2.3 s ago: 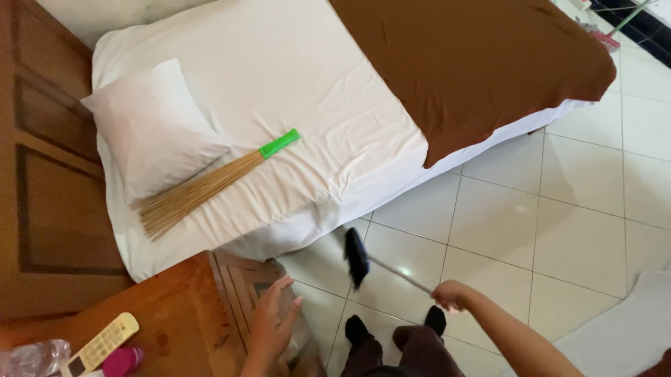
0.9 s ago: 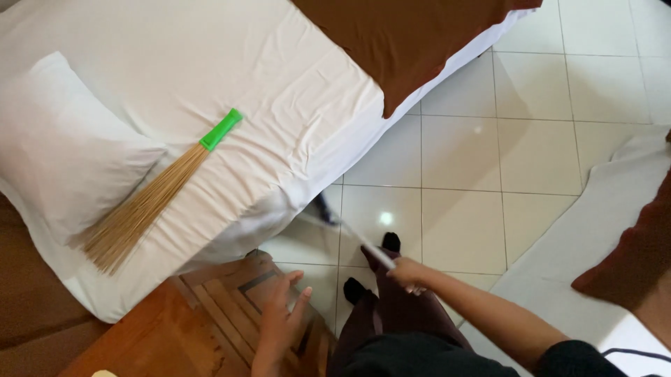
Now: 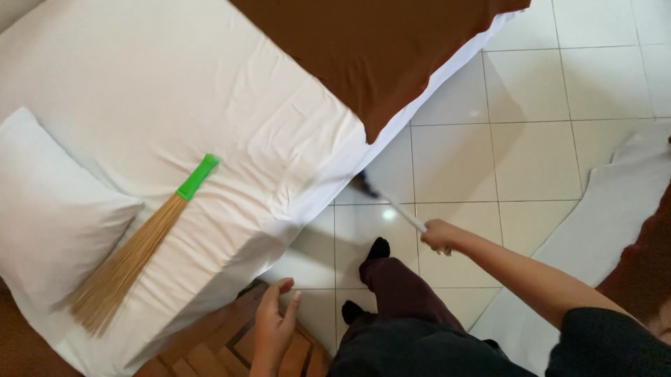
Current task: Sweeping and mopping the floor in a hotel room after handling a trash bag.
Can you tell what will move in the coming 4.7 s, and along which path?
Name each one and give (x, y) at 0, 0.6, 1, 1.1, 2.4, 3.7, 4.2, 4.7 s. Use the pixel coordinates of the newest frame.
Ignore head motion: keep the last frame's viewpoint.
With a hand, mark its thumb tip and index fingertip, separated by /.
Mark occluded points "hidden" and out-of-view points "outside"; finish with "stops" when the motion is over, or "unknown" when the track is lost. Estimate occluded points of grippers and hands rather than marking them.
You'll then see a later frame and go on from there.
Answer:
black-bristled broom with white handle: (386, 201) (338, 195) (426, 125) (430, 122) (443, 174) (510, 221) (579, 254) (586, 218)
left hand: (298, 295)/(290, 283) (302, 210)/(295, 201) (308, 176)/(303, 167) (322, 159)/(317, 150) (423, 84)/(420, 77) (558, 139)/(554, 132) (562, 119)/(555, 113) (650, 73)/(640, 71)
right hand: (423, 240)/(428, 241) (373, 215)/(374, 220) (433, 173)/(434, 179) (438, 171)/(436, 171) (491, 215)/(489, 208) (487, 227)/(493, 231) (560, 281)/(557, 283) (557, 206)/(564, 213)

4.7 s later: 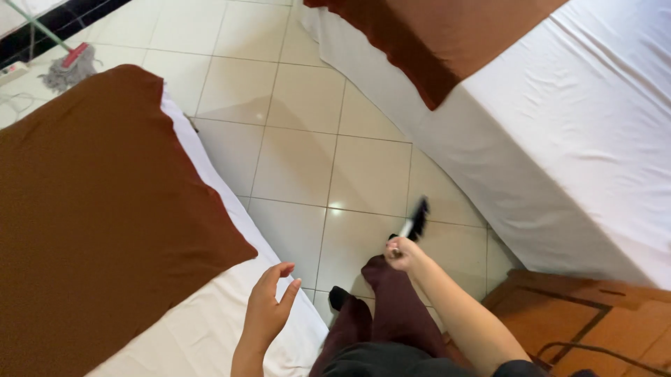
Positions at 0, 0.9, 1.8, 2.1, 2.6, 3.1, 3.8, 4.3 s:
black-bristled broom with white handle: (409, 227) (502, 292) (481, 244) (421, 213) (412, 148) (332, 90) (329, 69) (303, 54)
left hand: (298, 282)/(292, 267) (360, 243)/(354, 231) (348, 213)/(341, 203) (342, 204)/(336, 193) (310, 165)/(304, 156) (244, 108)/(237, 103) (227, 64)/(220, 65) (209, 110)/(199, 109)
right hand: (388, 243)/(397, 245) (468, 281)/(471, 281) (466, 255)/(468, 254) (399, 234)/(400, 233) (428, 198)/(434, 198) (329, 120)/(334, 119) (316, 103)/(317, 101) (338, 90)/(338, 88)

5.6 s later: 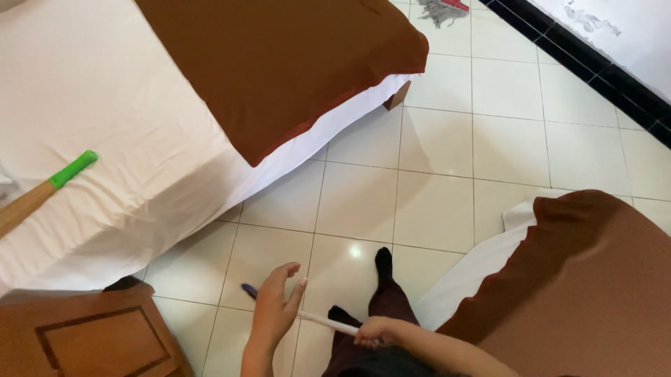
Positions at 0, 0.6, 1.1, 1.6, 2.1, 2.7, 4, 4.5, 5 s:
black-bristled broom with white handle: (308, 316) (406, 204) (333, 322) (398, 198) (260, 326) (376, 194) (316, 194) (215, 311) (295, 215)
left hand: (304, 279)/(295, 266) (326, 306)/(316, 291) (336, 298)/(326, 283) (269, 315)/(261, 303) (227, 314)/(222, 303) (247, 273)/(240, 265) (206, 246)/(200, 238) (126, 315)/(120, 309) (119, 300)/(116, 292)
right hand: (357, 337)/(357, 342) (449, 258)/(449, 256) (378, 332)/(382, 334) (420, 245)/(423, 245) (308, 327)/(315, 329) (407, 225)/(409, 233) (374, 226)/(376, 227) (270, 307)/(275, 311) (321, 253)/(328, 254)

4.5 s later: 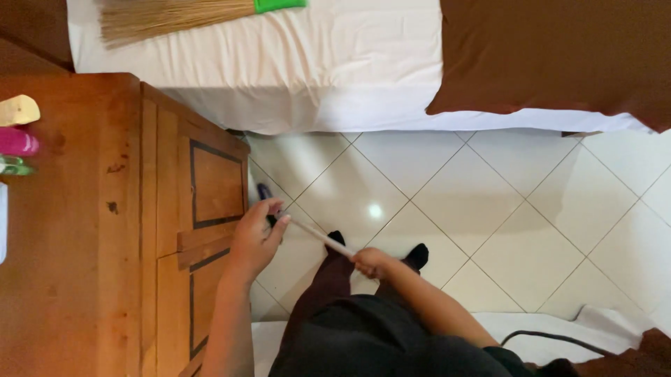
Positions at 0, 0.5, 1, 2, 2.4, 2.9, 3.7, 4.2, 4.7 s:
black-bristled broom with white handle: (304, 226) (428, 194) (288, 199) (421, 124) (483, 88) (571, 74) (594, 120) (438, 229) (567, 184)
left hand: (288, 218)/(281, 204) (280, 193)/(277, 179) (286, 163)/(285, 150) (461, 38)/(459, 30) (499, 10)/(497, 2) outside outside outside outside
right hand: (352, 259)/(354, 265) (429, 247)/(433, 252) (313, 237)/(315, 239) (437, 173)/(432, 179) (487, 130)/(482, 133) (551, 136)/(543, 142) (526, 160)/(520, 164) (441, 227)/(448, 227) (519, 199)/(519, 201)

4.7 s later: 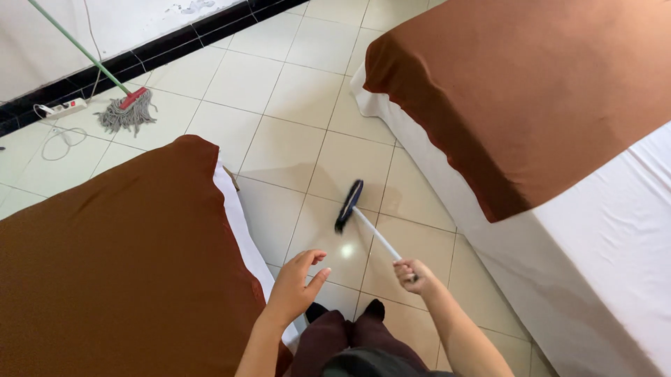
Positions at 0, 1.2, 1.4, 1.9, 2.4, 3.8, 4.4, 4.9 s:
black-bristled broom with white handle: (367, 222) (389, 186) (429, 192) (403, 214) (346, 121) (430, 168) (333, 79) (386, 95)
left hand: (328, 269)/(323, 256) (374, 192)/(369, 180) (338, 152)/(333, 142) (284, 112)/(280, 103) (238, 90)/(236, 82) (260, 69)/(255, 65) (272, 54)/(267, 52) outside
right hand: (397, 263)/(400, 264) (437, 236)/(434, 236) (461, 251)/(466, 254) (388, 218)/(395, 218) (382, 175)/(380, 174) (424, 177)/(428, 177) (380, 112)/(381, 113) (378, 109)/(382, 105)

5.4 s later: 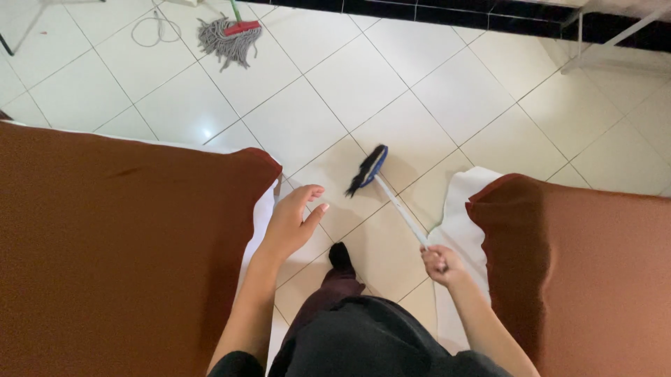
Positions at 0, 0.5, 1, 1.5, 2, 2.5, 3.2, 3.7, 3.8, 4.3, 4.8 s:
black-bristled broom with white handle: (390, 195) (442, 184) (433, 91) (486, 120) (384, 62) (456, 97) (350, 143) (418, 295) (403, 268) (380, 177) (427, 312)
left hand: (325, 208)/(321, 193) (333, 125)/(330, 114) (340, 83)/(333, 73) (352, 58)/(341, 49) (359, 94)/(346, 92) (356, 134)/(342, 134) (380, 239)/(364, 238) (412, 289)/(394, 289) (420, 292)/(401, 293) (445, 295)/(427, 297) (441, 332)/(422, 336)
right hand: (430, 247)/(426, 249) (427, 204)/(435, 206) (475, 140)/(470, 140) (458, 129)/(466, 127) (441, 78)/(440, 78) (430, 115)/(436, 110) (421, 161)/(425, 155) (452, 264)/(455, 260) (442, 230)/(446, 229) (444, 153)/(441, 152) (451, 266)/(452, 266)

